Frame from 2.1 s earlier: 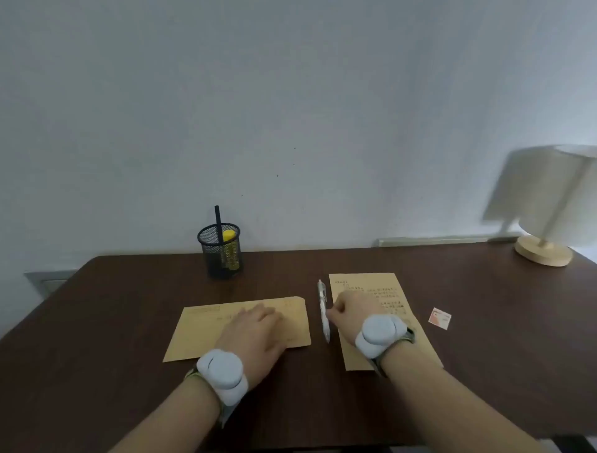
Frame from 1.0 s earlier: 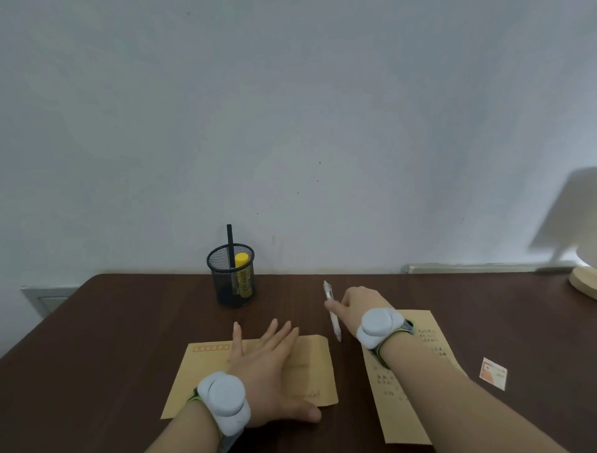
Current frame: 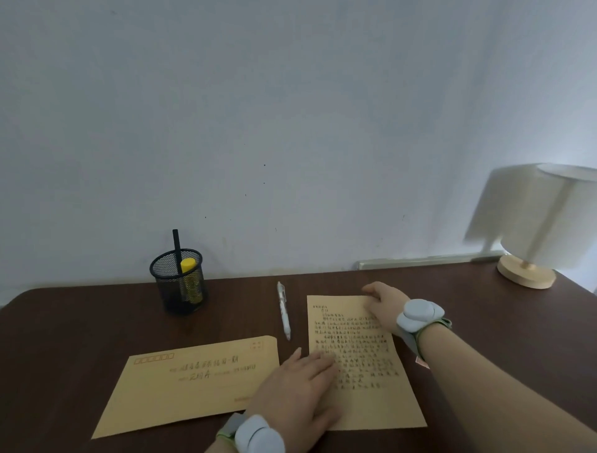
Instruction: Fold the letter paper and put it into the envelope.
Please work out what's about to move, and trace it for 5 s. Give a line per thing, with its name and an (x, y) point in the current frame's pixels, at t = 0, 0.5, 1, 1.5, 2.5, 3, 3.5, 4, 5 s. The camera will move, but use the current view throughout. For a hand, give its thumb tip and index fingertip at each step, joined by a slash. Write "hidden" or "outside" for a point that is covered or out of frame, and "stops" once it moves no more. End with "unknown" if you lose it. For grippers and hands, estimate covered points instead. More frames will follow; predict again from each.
tan letter paper: (360, 358) (364, 372) (357, 390) (344, 390) (334, 412) stops
brown envelope: (191, 383) (191, 383) (191, 383) (191, 383) (194, 384) (193, 383) (192, 386) (225, 356) (214, 387)
left hand: (342, 402)/(344, 351) (340, 405)/(346, 361) (283, 368)/(298, 362) (324, 380)/(319, 340) (241, 406)/(229, 339) (244, 411)/(227, 342) (243, 408)/(229, 344) (197, 363)/(212, 349) (278, 436)/(263, 318)
right hand: (371, 301)/(363, 287) (371, 284)/(378, 314) (368, 353)/(347, 345) (335, 364)/(334, 333) (290, 339)/(277, 328) (277, 342)/(271, 326) (278, 364)/(244, 347) (283, 336)/(269, 331) (289, 364)/(279, 355)

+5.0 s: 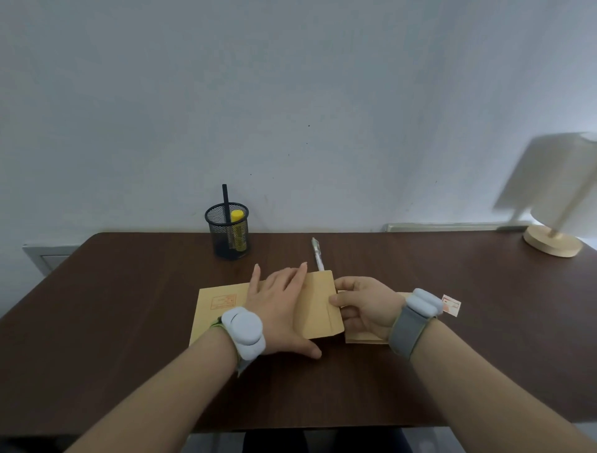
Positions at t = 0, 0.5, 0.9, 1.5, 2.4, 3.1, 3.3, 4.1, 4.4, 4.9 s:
tan letter paper: (379, 323) (379, 323) (379, 323) (379, 323) (399, 318) (401, 317) (400, 317) (399, 267) (389, 282) (388, 283)
brown envelope: (269, 310) (274, 316) (270, 312) (282, 312) (293, 307) (291, 309) (291, 308) (287, 294) (280, 293) (283, 292)
left hand: (322, 350)/(307, 261) (329, 358)/(320, 267) (323, 350)/(310, 265) (325, 352)/(318, 267) (356, 320)/(317, 254) (355, 321)/(312, 258) (356, 322)/(313, 258) (332, 327)/(314, 253) (326, 326)/(313, 249) (331, 326)/(322, 247)
right hand: (329, 299)/(320, 292) (314, 311)/(314, 297) (340, 297)/(342, 284) (334, 326)/(329, 307) (396, 303)/(408, 293) (407, 304)/(404, 301) (407, 313)/(403, 300) (415, 264)/(413, 252) (407, 272)/(407, 268) (401, 273)/(395, 260)

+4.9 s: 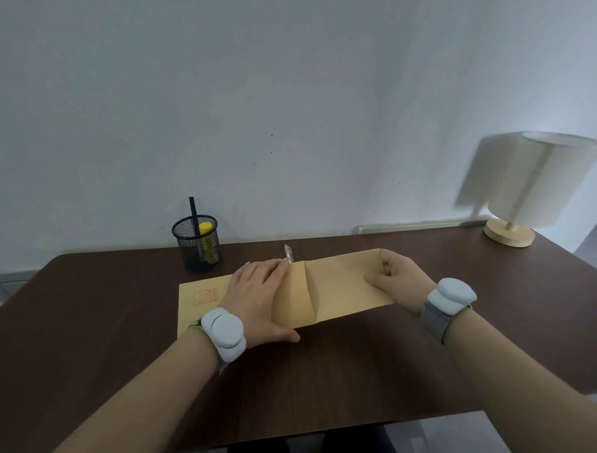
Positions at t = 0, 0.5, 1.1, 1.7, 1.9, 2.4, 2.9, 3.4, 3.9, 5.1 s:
tan letter paper: (347, 285) (331, 292) hidden hidden hidden hidden hidden hidden hidden hidden
brown envelope: (250, 302) (253, 306) (269, 314) (269, 313) (274, 304) (289, 299) (303, 277) (311, 266) (306, 269) (260, 331)
left hand: (301, 332)/(289, 254) (305, 335)/(289, 257) (321, 345)/(308, 264) (323, 344)/(306, 264) (325, 333)/(301, 263) (322, 307)/(312, 266) (305, 224)/(311, 228) (309, 224)/(314, 223) (279, 204)/(285, 208) (309, 263)/(308, 255)
right hand: (367, 274)/(360, 262) (363, 276)/(361, 272) (329, 293)/(332, 290) (343, 279)/(340, 275) (360, 287)/(332, 260) (335, 291)/(323, 285) (345, 219)/(342, 196) (324, 201)/(321, 207) (302, 197)/(303, 209) (310, 291)/(314, 291)

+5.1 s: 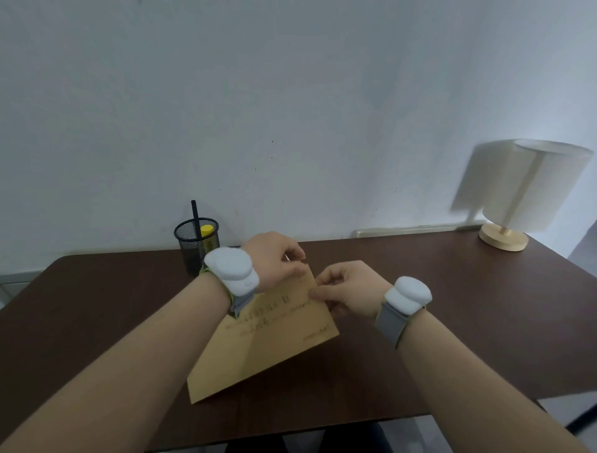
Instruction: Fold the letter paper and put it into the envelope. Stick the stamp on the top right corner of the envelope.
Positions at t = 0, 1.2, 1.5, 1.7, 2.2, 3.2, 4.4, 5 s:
brown envelope: (260, 330) (273, 339) stops
left hand: (308, 264)/(306, 256) (313, 337)/(301, 300) (312, 339)/(299, 302) (311, 339)/(299, 301) (323, 332)/(313, 297) (423, 335)/(405, 297) stops
right hand: (309, 291)/(313, 291) (325, 348)/(318, 300) (326, 355)/(319, 300) (324, 354)/(321, 294) (364, 304)/(355, 281) (412, 309)/(420, 295) (419, 304)/(408, 287) (423, 305)/(412, 293)

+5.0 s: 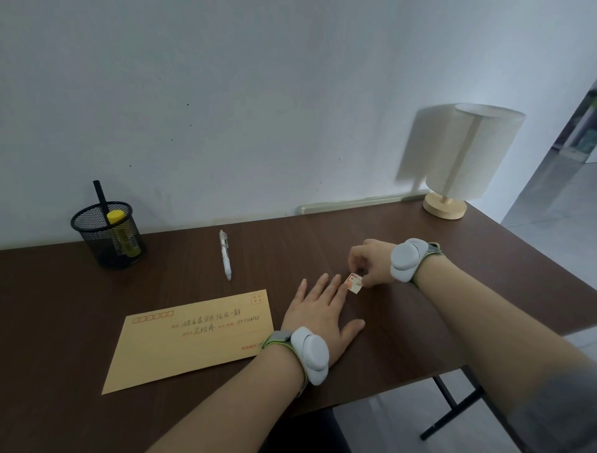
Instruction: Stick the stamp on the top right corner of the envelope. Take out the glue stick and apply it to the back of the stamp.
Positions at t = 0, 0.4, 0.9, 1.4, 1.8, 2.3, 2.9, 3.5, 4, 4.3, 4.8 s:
postage stamp: (354, 283) (353, 283) (347, 278) (291, 293) (271, 311) stops
yellow glue stick: (124, 235) (124, 235) (124, 235) (124, 235) (124, 235) (124, 235) (124, 235) (124, 235) (122, 235) (126, 236) (113, 186)
yellow glue stick cap: (116, 217) (116, 217) (116, 217) (116, 217) (116, 217) (116, 217) (116, 217) (116, 217) (114, 217) (116, 215) (132, 170)
left hand: (361, 316)/(347, 276) (360, 315)/(341, 273) (344, 298)/(329, 260) (268, 291)/(262, 258) (242, 320)/(229, 285) (239, 321)/(221, 289) (234, 309)/(217, 280) (103, 241)/(90, 225) (100, 246)/(73, 219) (101, 246)/(74, 217) (85, 233)/(59, 205)
right hand: (363, 283)/(353, 270) (359, 285)/(356, 269) (351, 278)/(352, 266) (300, 286)/(300, 284) (280, 302)/(280, 300) (284, 300)/(284, 292) (287, 269)/(282, 268) (169, 213)/(164, 211) (109, 206)/(107, 205) (107, 213)/(113, 209) (124, 160)/(119, 160)

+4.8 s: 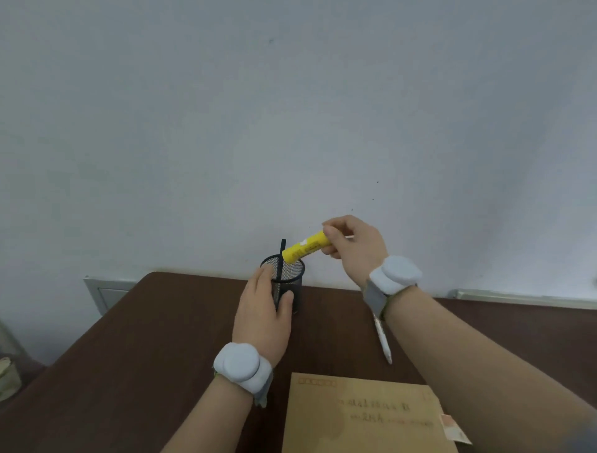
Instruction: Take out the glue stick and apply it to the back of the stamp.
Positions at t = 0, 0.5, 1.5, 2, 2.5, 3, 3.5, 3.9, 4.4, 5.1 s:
yellow glue stick: (307, 247) (366, 322) (446, 380) (460, 377) (443, 368) (441, 367) (437, 376) (446, 404) (425, 404) (453, 370)
yellow glue stick cap: (328, 236) (391, 339) (420, 396) (442, 396) (428, 388) (423, 391) (418, 387) (417, 394) (404, 403) (354, 362)
left hand: (286, 288)/(270, 259) (340, 306)/(345, 294) (444, 408)/(430, 386) (470, 412)/(436, 404) (451, 394)/(425, 402) (423, 376)/(445, 426) (437, 397)/(415, 372) (426, 411)/(413, 387) (417, 422)/(391, 393) (375, 389)/(375, 377)
right hand: (329, 228)/(324, 228) (388, 331)/(384, 328) (435, 357)/(465, 395) (438, 364)/(473, 399) (424, 357)/(456, 385) (421, 350)/(450, 378) (437, 347)/(473, 381) (438, 385)/(439, 432) (435, 421)/(446, 431) (455, 386)/(456, 378)

